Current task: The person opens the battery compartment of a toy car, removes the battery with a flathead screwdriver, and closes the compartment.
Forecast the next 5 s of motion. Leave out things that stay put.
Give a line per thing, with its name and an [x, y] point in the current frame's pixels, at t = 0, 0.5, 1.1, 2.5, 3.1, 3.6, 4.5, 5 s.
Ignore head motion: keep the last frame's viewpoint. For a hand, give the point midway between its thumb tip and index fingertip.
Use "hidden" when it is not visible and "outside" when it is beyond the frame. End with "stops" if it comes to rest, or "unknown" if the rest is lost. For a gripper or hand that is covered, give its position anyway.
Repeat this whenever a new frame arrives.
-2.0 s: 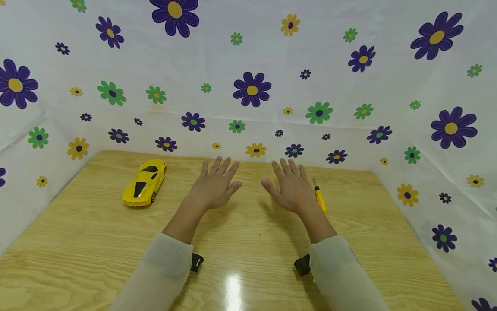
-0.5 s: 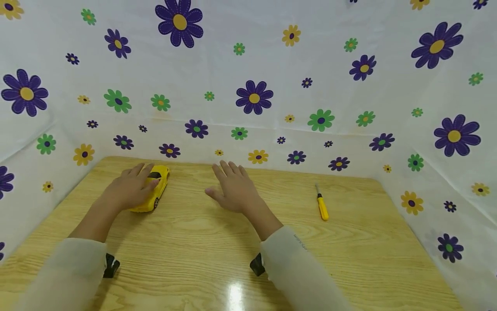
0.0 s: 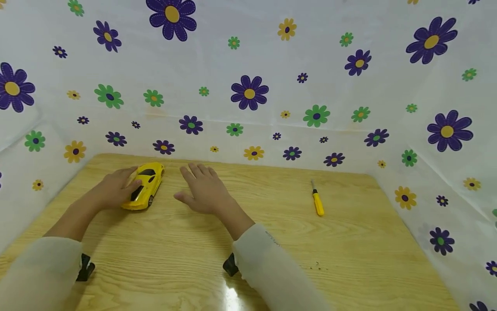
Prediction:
yellow toy car: [144, 186] [143, 185] [142, 185] [161, 186] [180, 190] [194, 194] [226, 202] [248, 203]
left hand: [146, 173] [145, 177] [144, 178] [161, 181] [179, 185] [193, 188] [223, 195] [244, 196]
right hand: [182, 179] [162, 189] [147, 195] [165, 197] [185, 199] [200, 203] [232, 211] [254, 212]

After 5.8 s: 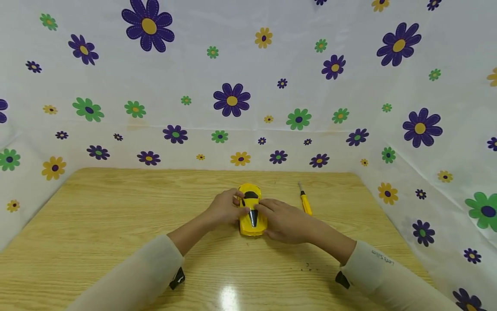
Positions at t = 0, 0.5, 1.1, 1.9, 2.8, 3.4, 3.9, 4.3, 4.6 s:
left hand: [249, 203] [247, 191] [251, 195] [246, 200] [251, 198] [244, 202] [244, 204] [242, 207] [241, 209]

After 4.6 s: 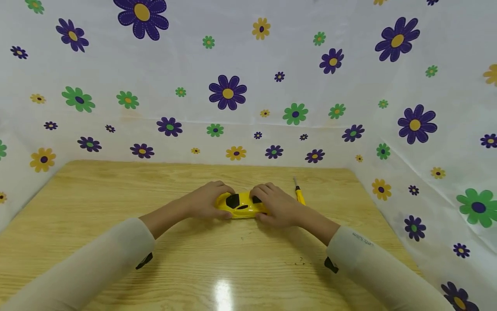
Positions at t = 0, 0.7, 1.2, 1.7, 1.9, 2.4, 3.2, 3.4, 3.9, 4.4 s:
yellow toy car: [242, 205] [236, 211] [235, 221] [232, 223] [231, 224] [229, 223] [232, 210] [233, 207] [232, 203] [232, 203]
right hand: [254, 205] [251, 212] [252, 223] [253, 226] [253, 227] [256, 226] [257, 211] [257, 208] [259, 197] [258, 197]

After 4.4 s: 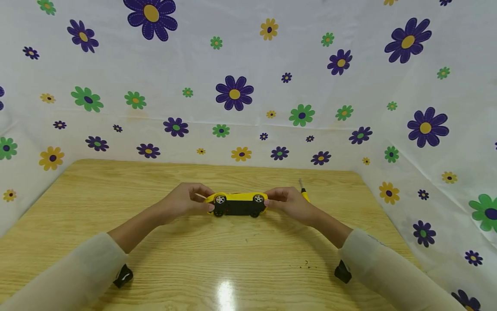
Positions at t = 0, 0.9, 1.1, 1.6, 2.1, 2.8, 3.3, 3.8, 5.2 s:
left hand: [216, 200] [213, 196] [214, 194] [215, 188] [220, 183] [218, 179] [226, 192] [233, 205] [234, 196]
right hand: [264, 199] [266, 199] [267, 199] [265, 201] [265, 204] [266, 206] [262, 199] [252, 206] [243, 218]

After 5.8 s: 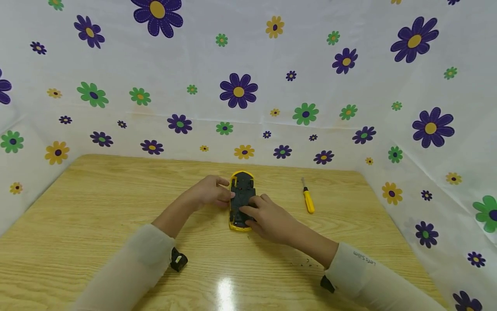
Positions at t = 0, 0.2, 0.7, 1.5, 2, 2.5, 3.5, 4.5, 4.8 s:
yellow toy car: [242, 201] [242, 201] [242, 206] [241, 215] stops
black battery cover: [242, 200] [242, 200] [242, 204] [241, 212] stops
left hand: [234, 188] [235, 188] [235, 194] [236, 203] stops
right hand: [244, 215] [244, 215] [244, 221] [245, 231] [244, 207] [249, 201] [247, 206] stops

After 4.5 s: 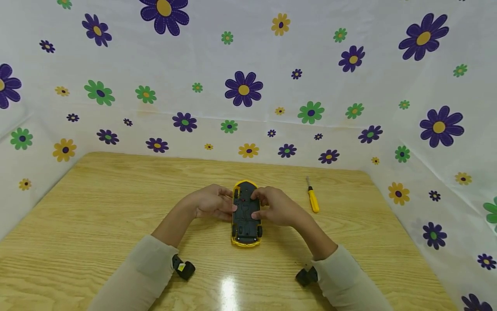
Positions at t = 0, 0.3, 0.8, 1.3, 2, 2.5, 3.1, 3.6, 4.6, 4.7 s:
black battery cover: [246, 211] [247, 210] [247, 209] [246, 209] [247, 209] [246, 207] [263, 190] [274, 186] [277, 189] [277, 190]
right hand: [253, 207] [253, 207] [254, 206] [254, 205] [256, 200] [254, 196] [272, 182] [283, 178] stops

